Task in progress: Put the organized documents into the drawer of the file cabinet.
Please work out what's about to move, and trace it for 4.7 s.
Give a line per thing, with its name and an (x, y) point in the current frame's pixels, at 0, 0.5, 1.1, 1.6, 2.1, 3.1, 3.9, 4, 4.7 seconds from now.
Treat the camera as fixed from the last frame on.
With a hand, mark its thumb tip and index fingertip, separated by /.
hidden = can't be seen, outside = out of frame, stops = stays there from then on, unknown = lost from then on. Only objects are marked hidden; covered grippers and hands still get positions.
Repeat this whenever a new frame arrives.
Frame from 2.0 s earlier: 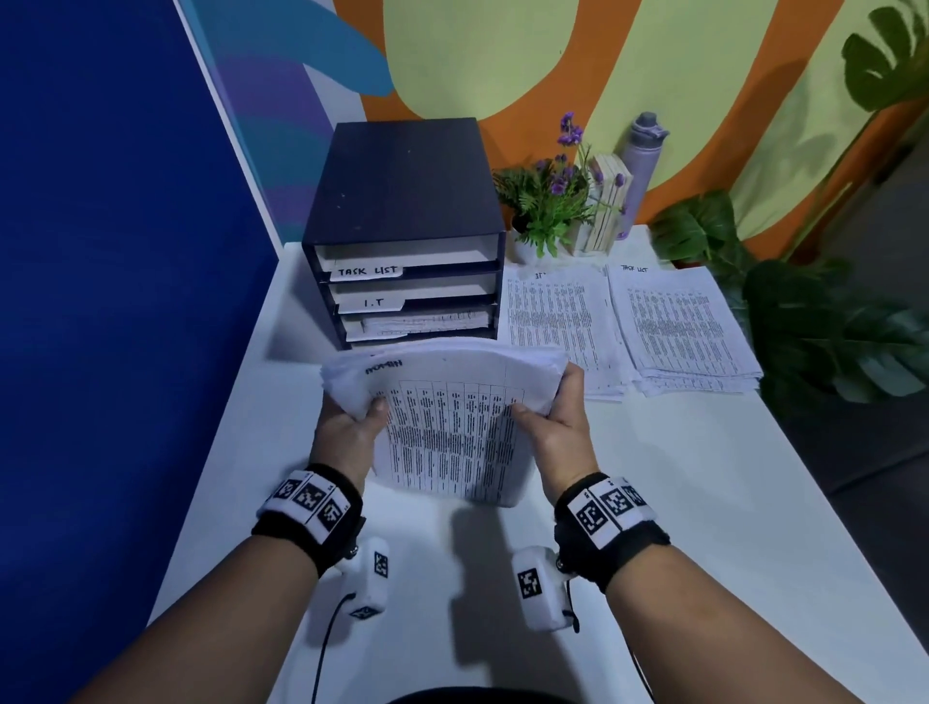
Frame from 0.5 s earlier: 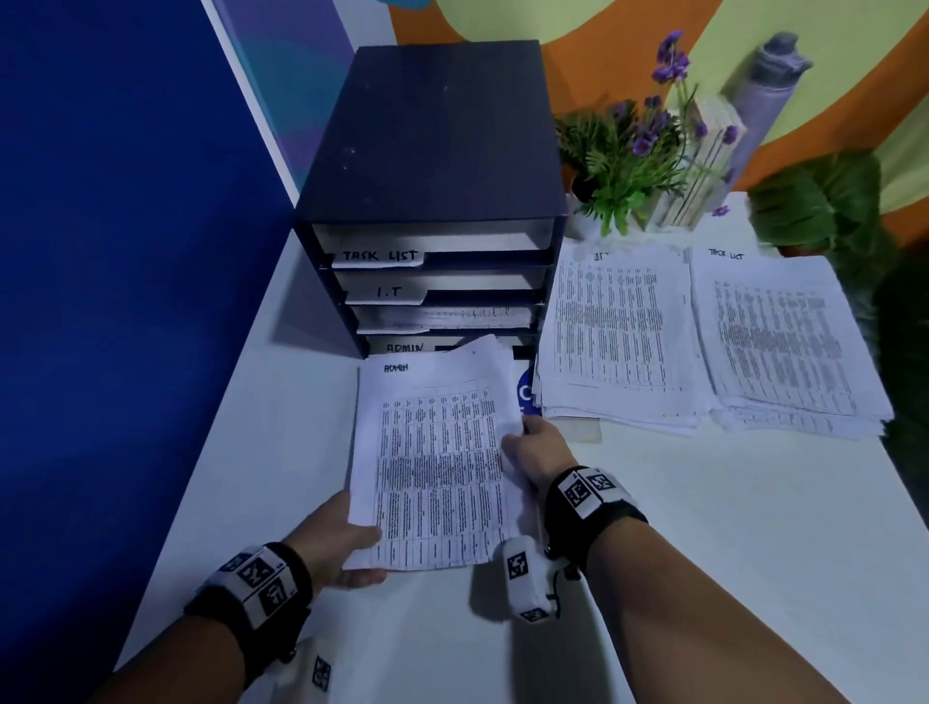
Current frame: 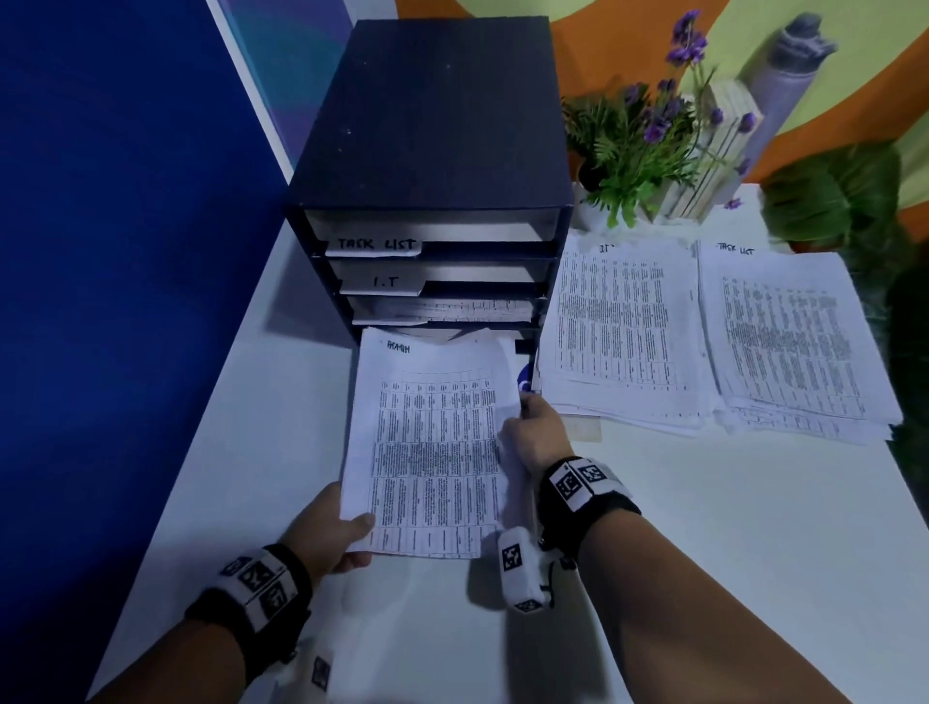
paper stack marked ADMIN: (434, 446) (433, 430) (456, 354) (461, 340) hidden hidden hidden hidden hidden
paper stack marked IT: (621, 329) (621, 329) (621, 329) (621, 329) (621, 329) (642, 327) (600, 442) (589, 473) (601, 492)
paper stack marked TASK LIST: (791, 340) (791, 340) (791, 340) (791, 340) (791, 340) (791, 335) (790, 407) (790, 408) (761, 404)
left hand: (372, 510)/(371, 495) (369, 480)/(365, 469) (402, 348)/(389, 350) (405, 330)/(395, 339) (440, 342)/(432, 340) (598, 389)/(544, 379) (508, 513)/(496, 483) (499, 547)/(487, 521) (583, 527)/(592, 443)
right hand: (520, 432)/(507, 413) (526, 423)/(521, 387) (572, 426)/(568, 403) (659, 446)/(646, 421) (701, 442)/(686, 425) (875, 400)/(918, 386) (861, 538)/(836, 502) (871, 545)/(874, 516) (845, 441)/(887, 424)

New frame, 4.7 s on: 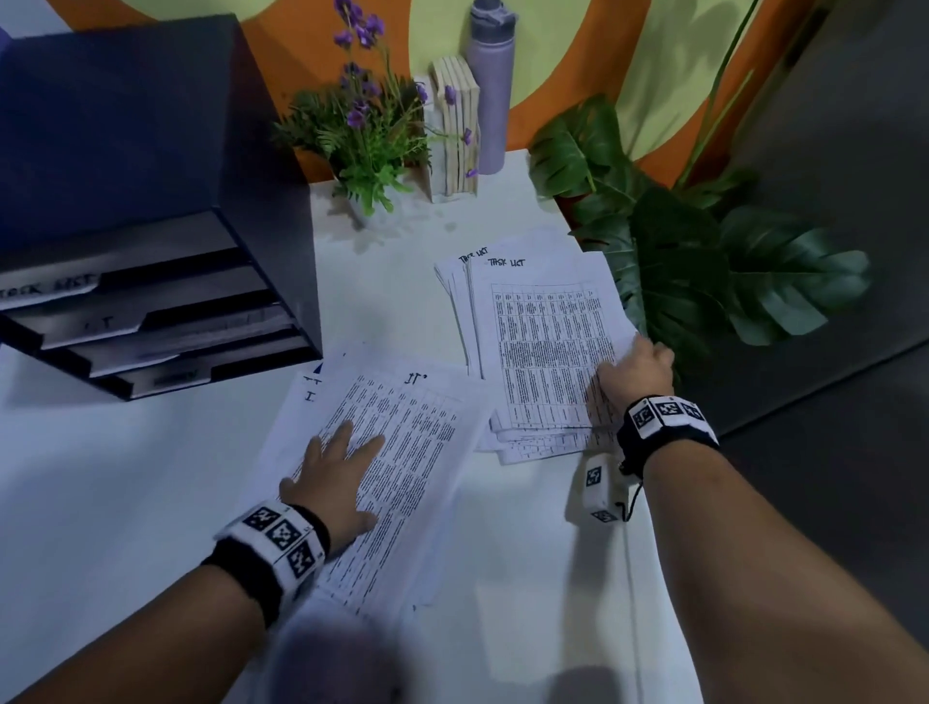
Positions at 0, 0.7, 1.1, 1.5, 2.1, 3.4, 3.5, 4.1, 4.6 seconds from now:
paper stack marked IT: (377, 479) (368, 486) (269, 520) (184, 560) outside stops
paper stack marked TASK LIST: (549, 350) (504, 344) (479, 358) (423, 402) (283, 332) (308, 471) (311, 462) (311, 488) (348, 452)
left hand: (378, 517)/(379, 431) (363, 524)/(363, 439) (279, 559)/(261, 474) (224, 566)/(175, 501) (208, 432)/(176, 387) (137, 364)/(123, 354) (203, 406)/(124, 358) (165, 352)/(145, 350) (241, 418)/(162, 357)
right hand: (603, 366)/(636, 342) (565, 355)/(599, 309) (542, 371)/(565, 321) (502, 407)/(492, 388) (393, 418)/(401, 382) (416, 465)/(464, 378) (417, 459)/(458, 372) (422, 463)/(413, 405) (433, 422)/(453, 365)

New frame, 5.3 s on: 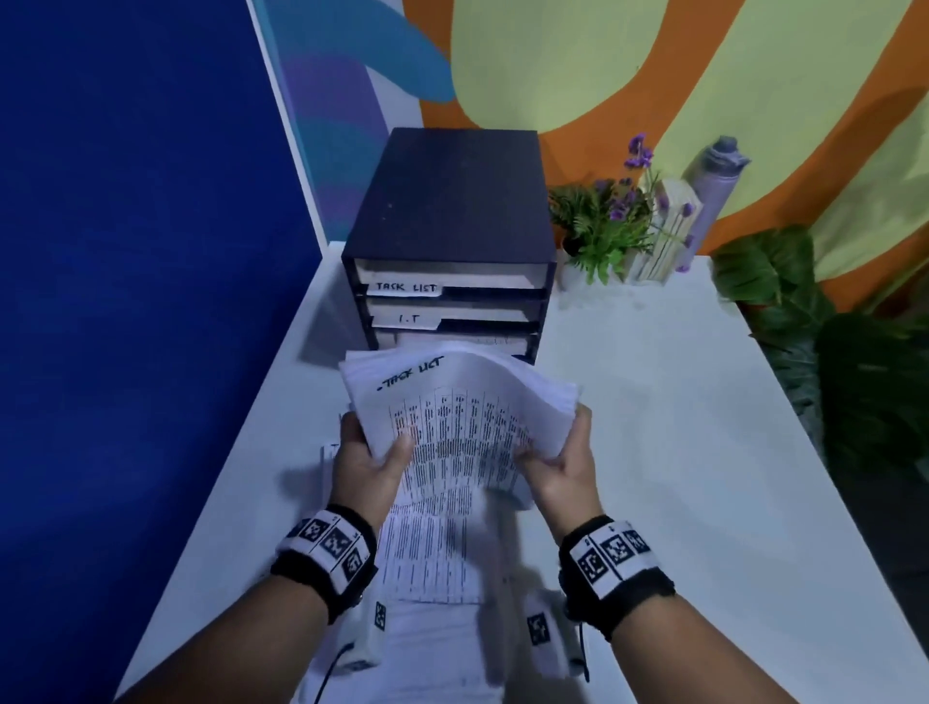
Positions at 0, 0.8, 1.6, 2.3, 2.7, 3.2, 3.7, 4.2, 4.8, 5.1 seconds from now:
paper stack marked IT: (424, 559) (424, 559) (424, 559) (408, 508) (430, 525) (408, 426) (396, 517) (406, 490) (412, 477) (412, 457)
paper stack marked TASK LIST: (457, 424) (443, 359) (460, 279) stops
left hand: (408, 436)/(388, 405) (375, 398)/(377, 372) (394, 291)/(379, 274) (344, 485)/(305, 484) (385, 504)/(370, 495) (380, 422)/(353, 379) (373, 410)/(338, 373) (397, 425)/(354, 378) (373, 426)/(350, 391) (367, 406)/(362, 387)
right hand: (521, 448)/(545, 405) (516, 343)/(511, 330) (503, 321)/(515, 289) (497, 484)/(505, 485) (494, 526)/(494, 507) (511, 432)/(534, 390) (524, 426)/(534, 341) (533, 409)/(530, 346) (516, 459)/(541, 401) (504, 428)/(515, 388)

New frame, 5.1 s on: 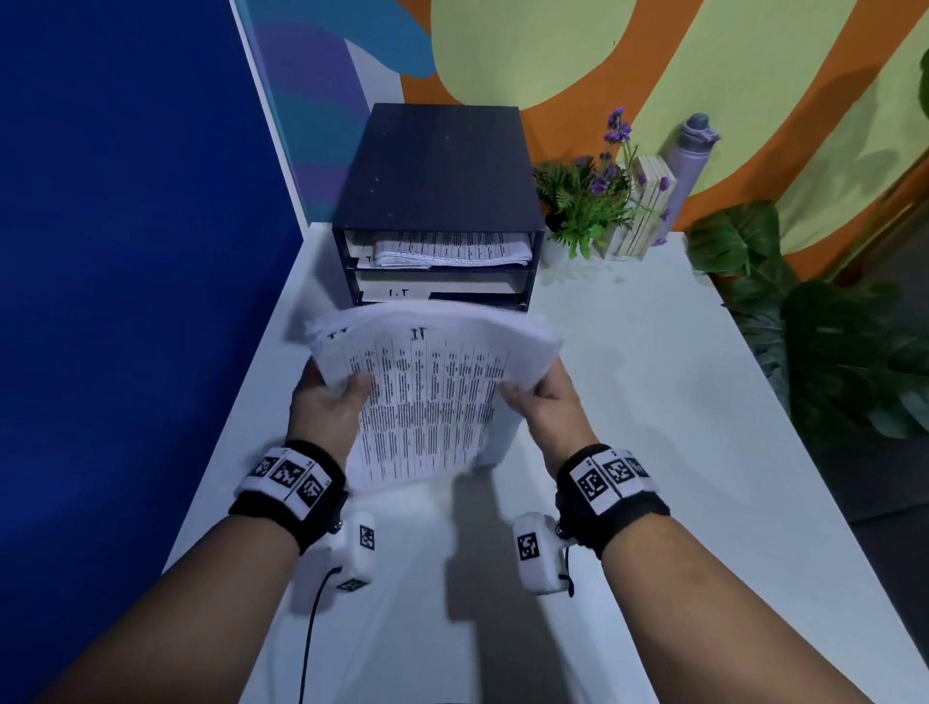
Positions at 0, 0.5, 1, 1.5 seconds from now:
paper stack marked IT: (428, 392) (439, 393) (434, 316) (446, 286)
left hand: (365, 373)/(359, 354) (382, 434)/(380, 415) (376, 359)/(376, 338) (391, 293)/(370, 285)
right hand: (500, 388)/(509, 351) (512, 372)/(509, 363) (489, 328)/(489, 331) (513, 321)/(521, 301)

